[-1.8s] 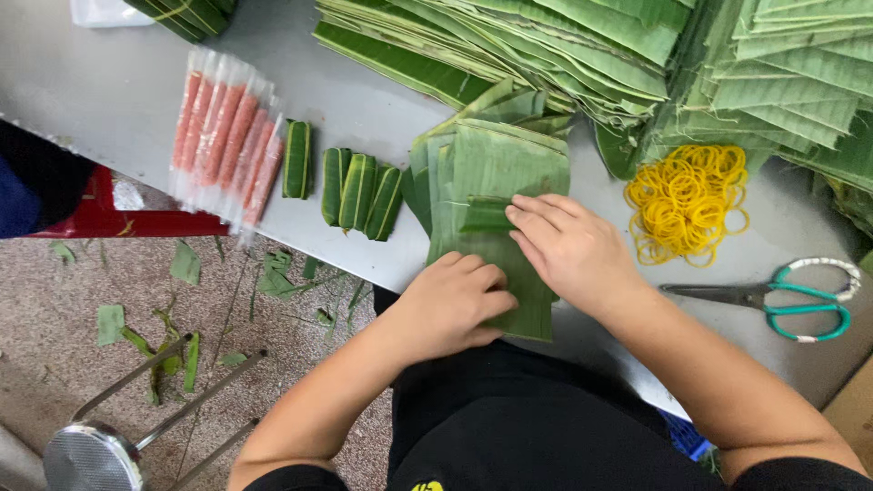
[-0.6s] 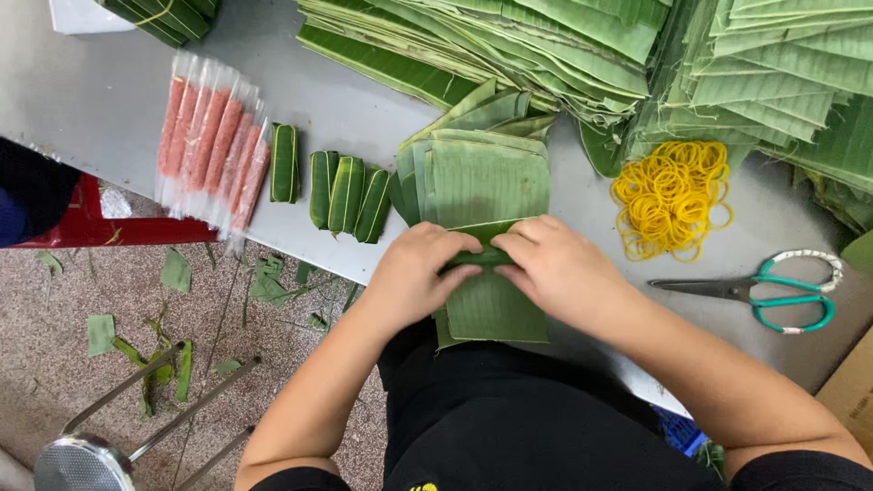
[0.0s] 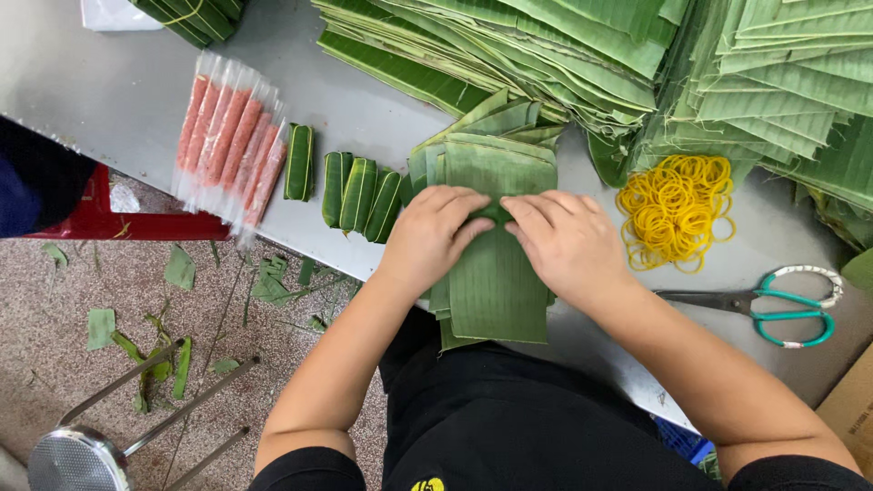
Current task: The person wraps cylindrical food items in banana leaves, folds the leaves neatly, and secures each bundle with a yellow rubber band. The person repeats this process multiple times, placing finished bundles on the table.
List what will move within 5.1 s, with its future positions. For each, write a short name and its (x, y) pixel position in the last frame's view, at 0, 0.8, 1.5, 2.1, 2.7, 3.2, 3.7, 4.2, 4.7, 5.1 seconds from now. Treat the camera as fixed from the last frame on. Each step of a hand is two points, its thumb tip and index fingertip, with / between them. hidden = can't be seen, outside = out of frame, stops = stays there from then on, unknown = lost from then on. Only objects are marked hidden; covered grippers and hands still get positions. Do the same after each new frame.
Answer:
banana leaf wrapped roll: (494, 213) (491, 279) (491, 288) (496, 312) (512, 329) (514, 316) (534, 327) (517, 300) (508, 298) (498, 314)
yellow rubber band: hidden hidden hidden hidden hidden hidden hidden hidden (680, 230) (551, 266)
left hand: (488, 228)/(482, 199) (494, 298)/(502, 243) (504, 298)/(496, 226) (506, 324)/(508, 258) (494, 319)/(527, 315) (505, 365)/(507, 256) (525, 358)/(527, 267) (521, 349)/(510, 248) (511, 362)/(503, 239) (488, 377)/(515, 251)
right hand: (511, 233)/(507, 203) (520, 277)/(500, 214) (494, 338)/(482, 272) (503, 329)/(485, 277) (495, 337)/(497, 310) (535, 282)/(520, 259) (539, 278)/(521, 274) (655, 195)/(662, 193) (636, 222)/(641, 221) (551, 267)/(540, 265)

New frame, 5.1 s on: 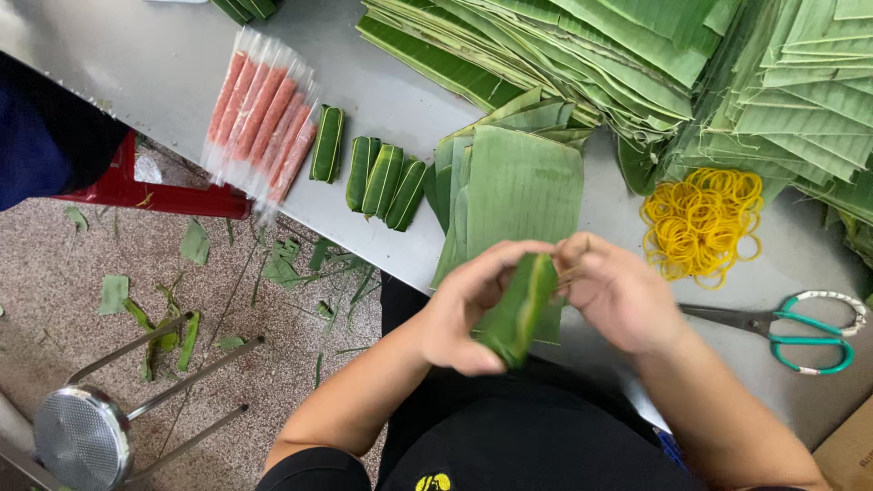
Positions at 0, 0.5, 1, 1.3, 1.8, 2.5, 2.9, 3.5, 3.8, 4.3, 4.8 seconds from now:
banana leaf wrapped roll: (520, 308) (509, 285) (480, 265) (485, 280) (511, 284) (319, 178) (312, 165) stops
yellow rubber band: (573, 266) (501, 281) (488, 277) (498, 297) (543, 303) hidden hidden hidden hidden hidden hidden
large dark green banana leaf: hidden hidden hidden hidden outside outside outside outside (537, 3) (565, 172) (527, 196)
left hand: (505, 370)/(539, 247) (497, 335)/(519, 230) (519, 292)/(461, 223) (527, 321)/(469, 231) (527, 359)/(530, 237) (344, 212)/(318, 144) (403, 216)/(391, 158) (451, 221)/(460, 182) (368, 133)/(430, 107) (426, 201)/(436, 176) (399, 231)/(405, 216)
right hand: (574, 266)/(562, 264) (520, 337)/(521, 331) (599, 266)/(540, 232) (533, 303)/(504, 266) (555, 270)/(520, 253) (608, 51)/(619, 19) outside outside (720, 81)/(717, 70) (659, 260)/(669, 199) outside

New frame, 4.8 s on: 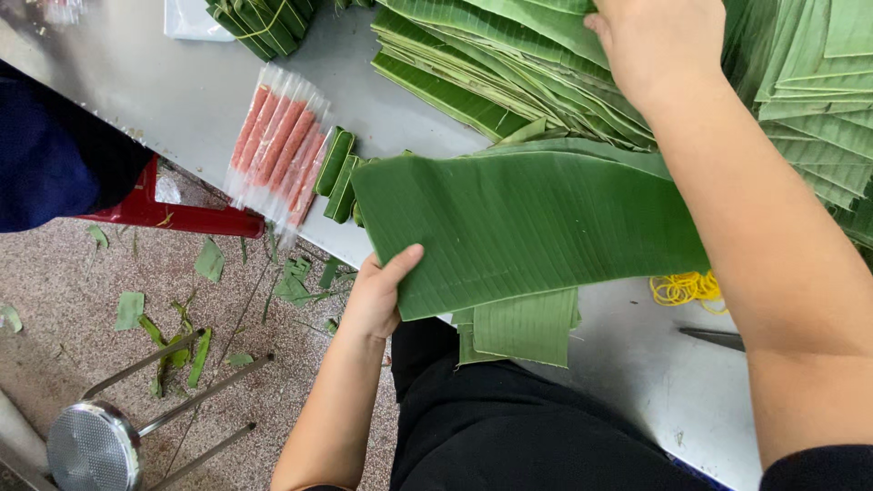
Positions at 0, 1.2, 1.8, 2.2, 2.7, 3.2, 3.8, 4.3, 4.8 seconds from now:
large dark green banana leaf: (539, 225) (546, 228) (535, 228) (525, 232) (580, 183) (523, 227) (501, 232) (476, 212) (511, 209)
large green banana leaf: (566, 20) (544, 221) (535, 220) (526, 223) (580, 180) (522, 225) (499, 230) (475, 210) (511, 207)
left hand: (413, 254)/(419, 240) (423, 247)/(428, 229) (450, 293)/(455, 267) (436, 316)/(461, 279) (335, 294)/(312, 303) (413, 292)/(440, 244) (410, 239)/(418, 222) (403, 218)/(407, 198) (403, 218)/(431, 203)
right hand: (594, 25)/(614, 15) (520, 351)/(501, 342) (538, 272)/(529, 249) (540, 264)/(522, 243) (656, 195)/(609, 174) (524, 270)/(514, 249) (526, 280)/(522, 281) (571, 250)/(563, 268) (570, 276)/(546, 297)

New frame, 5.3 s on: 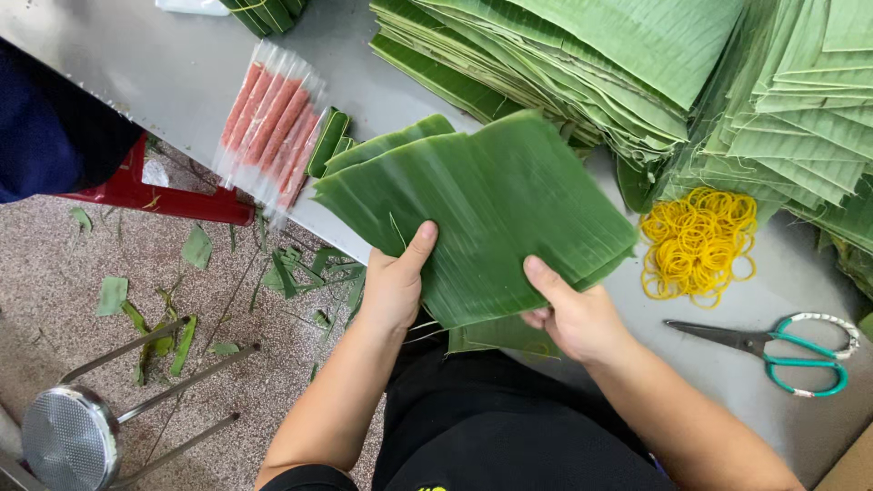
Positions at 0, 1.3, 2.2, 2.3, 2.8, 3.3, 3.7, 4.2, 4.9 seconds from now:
large dark green banana leaf: (477, 218) (346, 193) (444, 344) (272, 330) (329, 194) (533, 252) (405, 164) (529, 250) (506, 236)
large green banana leaf: (477, 218) (347, 193) (445, 343) (272, 329) (331, 193) (534, 252) (404, 163) (528, 249) hidden
left hand: (424, 225)/(422, 199) (334, 212)/(343, 185) (401, 305)/(386, 254) (313, 289)/(275, 247) (360, 254)/(354, 223) (488, 306)/(500, 247) (406, 192)/(397, 165) (498, 260)/(472, 191) (487, 328)/(498, 291)
right hand: (534, 263)/(526, 259) (710, 202)/(662, 206) (576, 217)/(575, 215) (689, 161)/(679, 160) (442, 347)/(448, 263) (557, 304)/(537, 280) (696, 340)/(702, 370) (560, 364)/(562, 353) (438, 401)/(409, 333)

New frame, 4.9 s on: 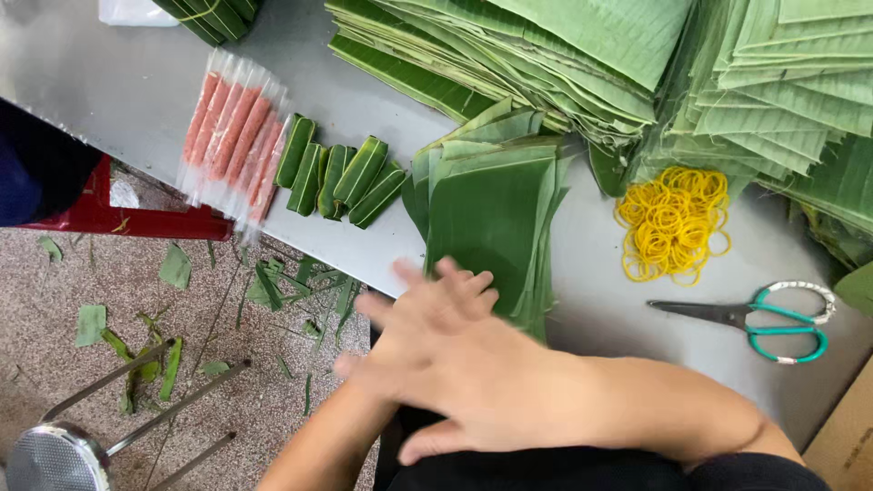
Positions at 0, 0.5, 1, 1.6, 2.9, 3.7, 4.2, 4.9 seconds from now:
large dark green banana leaf: (488, 232) (486, 221) (490, 242) (513, 329) (513, 329) (513, 329) (513, 329) hidden
large pale green banana leaf: (614, 34) (563, 11) (554, 8) (540, 224) (592, 206) (538, 206) (569, 187) (501, 212)
left hand: (478, 325)/(485, 288) (485, 312)/(479, 303) (456, 311)/(460, 308) (510, 263)/(524, 222) (498, 277)/(497, 240) (391, 205)/(451, 187) (350, 215)/(374, 186) (433, 224)/(444, 201)
right hand: (429, 407)/(393, 342) (538, 24)/outside outside (601, 274)/(614, 268) (665, 194)/(646, 168) (540, 283)/(506, 262) (604, 231)/(589, 216) (532, 371)/(488, 347)

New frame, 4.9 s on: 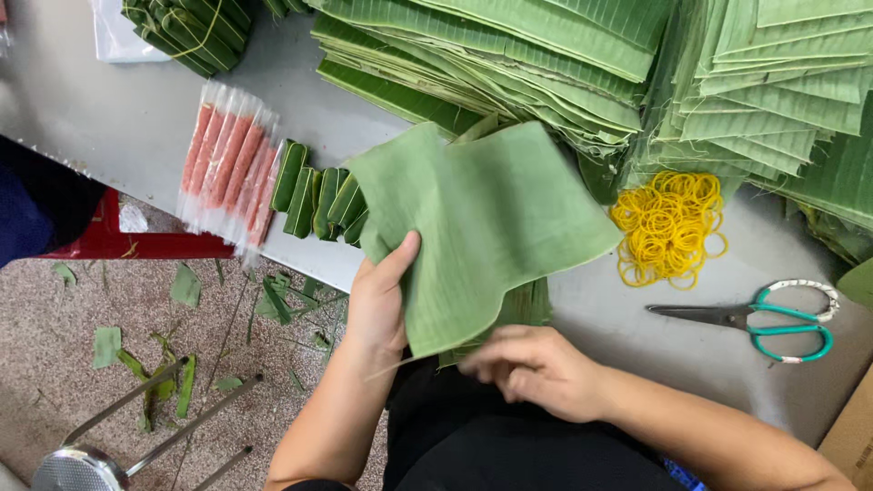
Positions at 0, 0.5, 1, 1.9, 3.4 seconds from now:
large pale green banana leaf: (477, 225) (465, 248) (480, 244) (481, 281) (481, 274)
left hand: (413, 240)/(424, 215) (427, 279)/(427, 253) (433, 282)/(434, 265) (445, 252)/(425, 245) (280, 210)/(304, 198)
right hand: (515, 381)/(474, 358) (578, 227)/(517, 231) (565, 258)/(528, 244) unknown

